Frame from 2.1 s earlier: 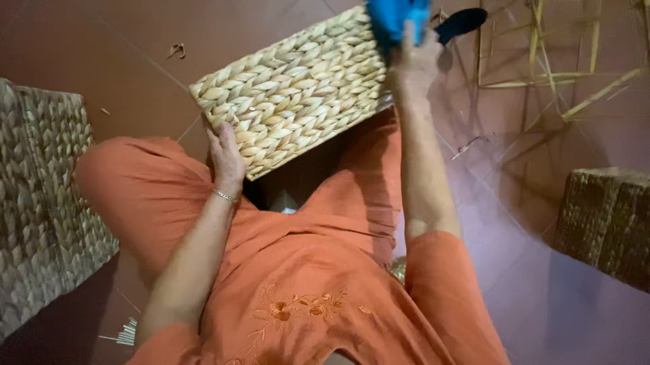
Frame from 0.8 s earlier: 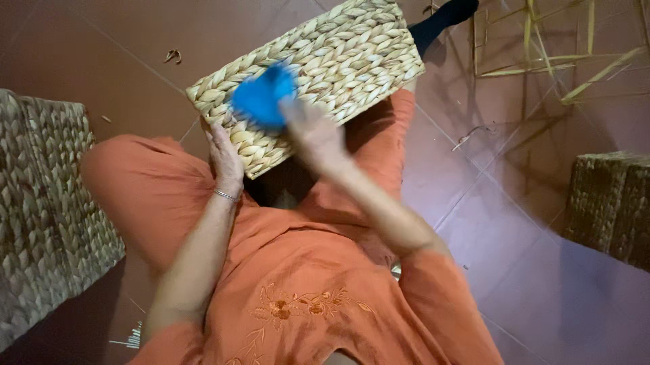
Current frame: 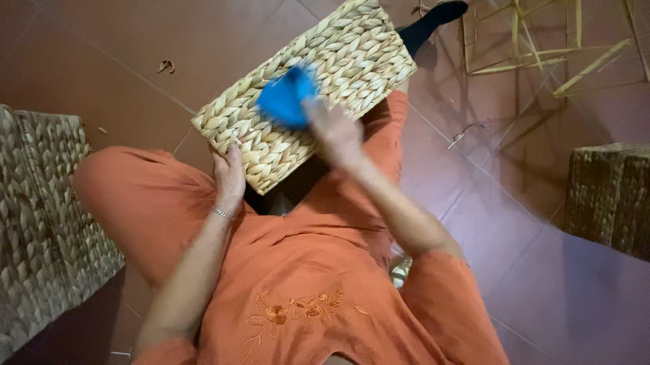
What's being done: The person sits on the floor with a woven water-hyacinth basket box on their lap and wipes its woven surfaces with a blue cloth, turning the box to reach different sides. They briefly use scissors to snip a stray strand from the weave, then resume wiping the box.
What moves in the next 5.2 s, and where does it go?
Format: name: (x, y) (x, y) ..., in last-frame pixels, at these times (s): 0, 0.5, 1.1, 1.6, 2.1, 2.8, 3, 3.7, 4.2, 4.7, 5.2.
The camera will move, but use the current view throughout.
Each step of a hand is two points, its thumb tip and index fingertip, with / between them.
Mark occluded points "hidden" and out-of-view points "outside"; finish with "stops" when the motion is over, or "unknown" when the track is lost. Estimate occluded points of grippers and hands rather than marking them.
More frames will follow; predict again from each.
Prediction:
woven water-hyacinth basket box: (305, 96) (303, 95) (303, 96) (304, 97) (303, 96) (304, 94) (305, 91) (304, 93) (295, 102) (289, 114) (266, 132)
blue cloth: (287, 98) (266, 106) (367, 27) (327, 77) (242, 146) (256, 119) (268, 131) (269, 151) (392, 44) (376, 74) (381, 86)
left hand: (235, 146)/(222, 137) (237, 147)/(193, 131) (277, 190)/(208, 149) (277, 193)/(211, 143) (272, 194)/(214, 146) (275, 193)/(215, 144) (276, 192)/(215, 141) (273, 192)/(211, 141) (236, 162)/(216, 135) (226, 150)/(226, 145) (212, 155)/(210, 154)
right hand: (327, 124)/(311, 96) (299, 136)/(289, 107) (364, 68)/(366, 35) (340, 106)/(339, 86) (272, 169)/(263, 148) (293, 145)/(281, 121) (302, 148)/(297, 136) (306, 179)/(291, 154) (391, 67)/(406, 28) (394, 94)/(406, 66) (387, 223)/(389, 220)

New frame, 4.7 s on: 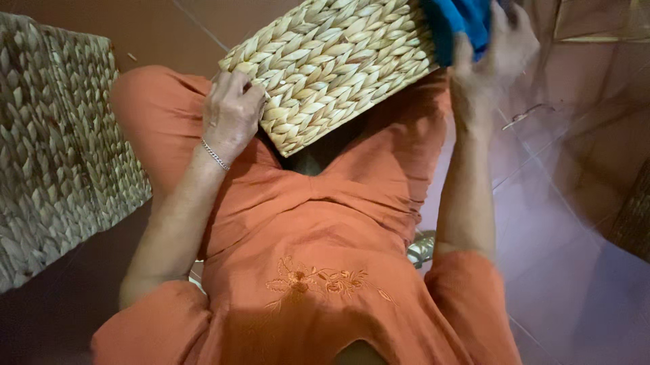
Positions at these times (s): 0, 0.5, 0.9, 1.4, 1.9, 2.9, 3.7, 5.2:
woven water-hyacinth basket box: (335, 63) (305, 81) (283, 62) (316, 70) (320, 72) (327, 76) (326, 75) (364, 54)
blue cloth: (459, 26) (463, 43) (466, 56) (469, 72) (469, 72) (469, 72) (469, 72) outside
black-handled scissors: hidden (414, 195) (394, 193) (407, 193) (444, 162) (380, 98) (458, 136) hidden
left hand: (260, 98)/(260, 93) (244, 101)/(243, 100) (222, 92)/(221, 91) (308, 48)/(318, 40) (322, 51)/(322, 51) (320, 51)/(319, 51) (234, 3)/outside (276, 60)/(247, 32)
right hand: (467, 54)/(494, 18) (417, 198)/(419, 194) (377, 203)/(392, 207) (397, 197)/(414, 198) (423, 175)/(459, 157) (375, 123)/(390, 82) (442, 132)/(470, 114) (451, 22)/(471, 9)

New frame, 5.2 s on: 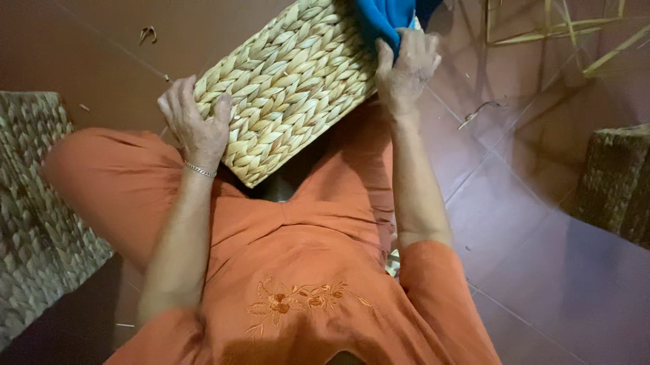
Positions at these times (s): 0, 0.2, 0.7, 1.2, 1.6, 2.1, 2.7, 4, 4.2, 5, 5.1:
blue cloth: (387, 22) (351, 37) (363, 30) (252, 125) (389, 40) (326, 88) (370, 58) (277, 139) (297, 115) (254, 76) (324, 19)
left hand: (224, 98)/(192, 77) (227, 98)/(195, 78) (225, 95)/(194, 77) (222, 94)/(197, 75) (221, 90)/(195, 74) (218, 90)/(193, 73) (218, 88)/(192, 72) (204, 84)/(191, 73) (203, 86)/(182, 75) (179, 98)/(192, 90) (180, 98)/(193, 91)
right hand: (375, 47)/(389, 36) (371, 55)/(381, 41) (357, 63)/(381, 28) (293, 155)/(271, 136) (391, 80)/(406, 47) (349, 119)/(350, 89) (361, 96)/(393, 56) (304, 167)/(296, 126) (330, 141)/(316, 100) (315, 100)/(296, 67) (364, 48)/(364, 6)

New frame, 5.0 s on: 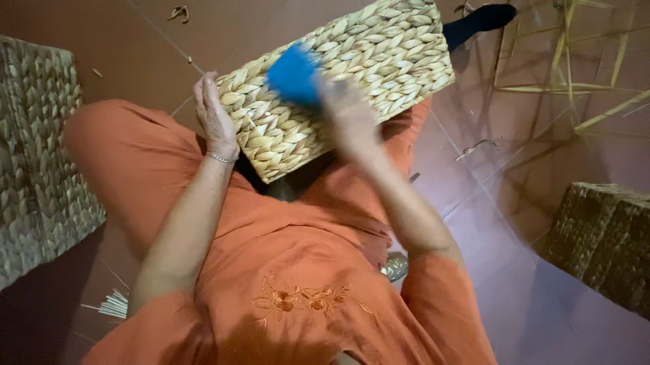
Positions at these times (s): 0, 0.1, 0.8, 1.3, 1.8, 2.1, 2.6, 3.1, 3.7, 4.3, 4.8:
blue cloth: (296, 76) (371, 36) (308, 109) (315, 103) (297, 81) (434, 35) (334, 63) (238, 113) (409, 34) (445, 40) (273, 136)
left hand: (205, 82)/(216, 76) (206, 82)/(217, 77) (219, 79)/(204, 65) (308, 117)/(308, 105) (291, 106)/(293, 116) (233, 82)/(223, 70) (220, 78)/(207, 68) (189, 79)/(200, 66) (210, 77)/(211, 77) (206, 77)/(210, 80) (198, 82)/(202, 80)
right hand: (339, 109)/(329, 75) (393, 70)/(402, 31) (313, 126)/(323, 92) (325, 113)/(326, 92) (325, 130)/(326, 92) (417, 74)/(432, 45) (370, 103)/(367, 75) (279, 144)/(275, 123) (393, 77)/(407, 54) (427, 75)/(453, 51) (318, 158)/(312, 128)

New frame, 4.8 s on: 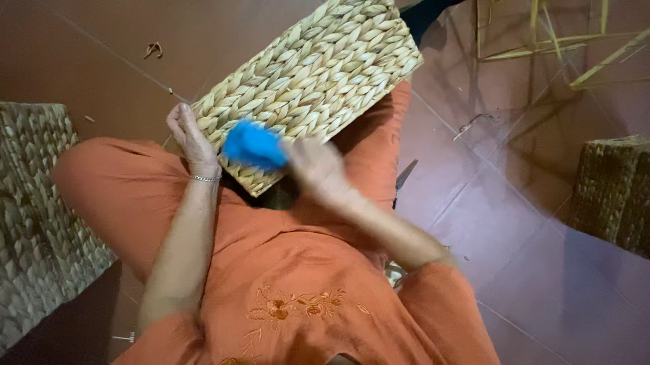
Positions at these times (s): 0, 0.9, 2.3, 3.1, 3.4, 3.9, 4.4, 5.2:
woven water-hyacinth basket box: (307, 91) (309, 83) (332, 47) (304, 88) (302, 79) (300, 78) (301, 74) (301, 71)
blue cloth: (255, 146) (254, 152) (297, 79) outside (253, 43) outside (247, 58) outside
left hand: (181, 109)/(186, 106) (199, 124)/(191, 113) (212, 98)/(214, 99) (207, 82)/(222, 69) (200, 76)/(216, 63) (201, 77)/(219, 67) (199, 74)/(218, 68) (205, 69)/(217, 60)
right hand: (304, 160)/(290, 132) (307, 158)/(294, 137) (319, 140)/(339, 104) (347, 27)/outside (290, 100)/(280, 68) outside (303, 90)/(292, 58) (345, 36)/(339, 1)

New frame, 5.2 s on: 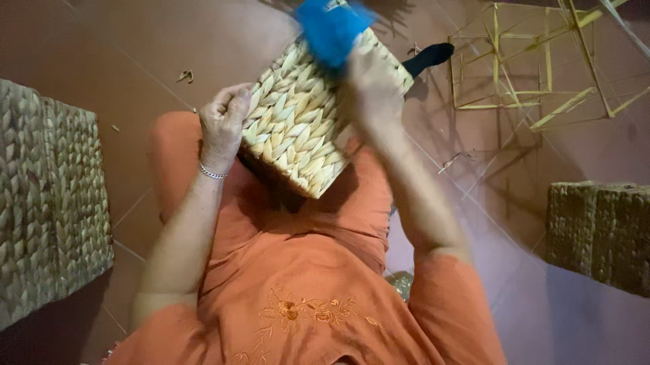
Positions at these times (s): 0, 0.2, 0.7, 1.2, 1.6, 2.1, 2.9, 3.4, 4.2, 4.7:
blue cloth: (333, 32) (395, 13) (341, 77) (266, 133) outside (289, 81) (318, 42) (252, 150) (260, 129) (332, 30)
left hand: (243, 93)/(251, 89) (242, 93)/(251, 88) (235, 89)/(249, 88) (232, 87)/(247, 86) (240, 88)/(255, 84) (240, 90)/(253, 88) (228, 98)/(244, 94) (222, 99)/(237, 95) (230, 91)/(244, 88) (233, 86)/(249, 84)
right hand: (361, 77)/(360, 50) (383, 49)/(397, 21) (365, 118)/(364, 86) (308, 164)/(297, 134) (376, 29)/(394, 1) (333, 115)/(327, 78) (341, 88)/(349, 58) (290, 183)/(285, 156) (298, 164)/(295, 134) (341, 78)/(344, 54)

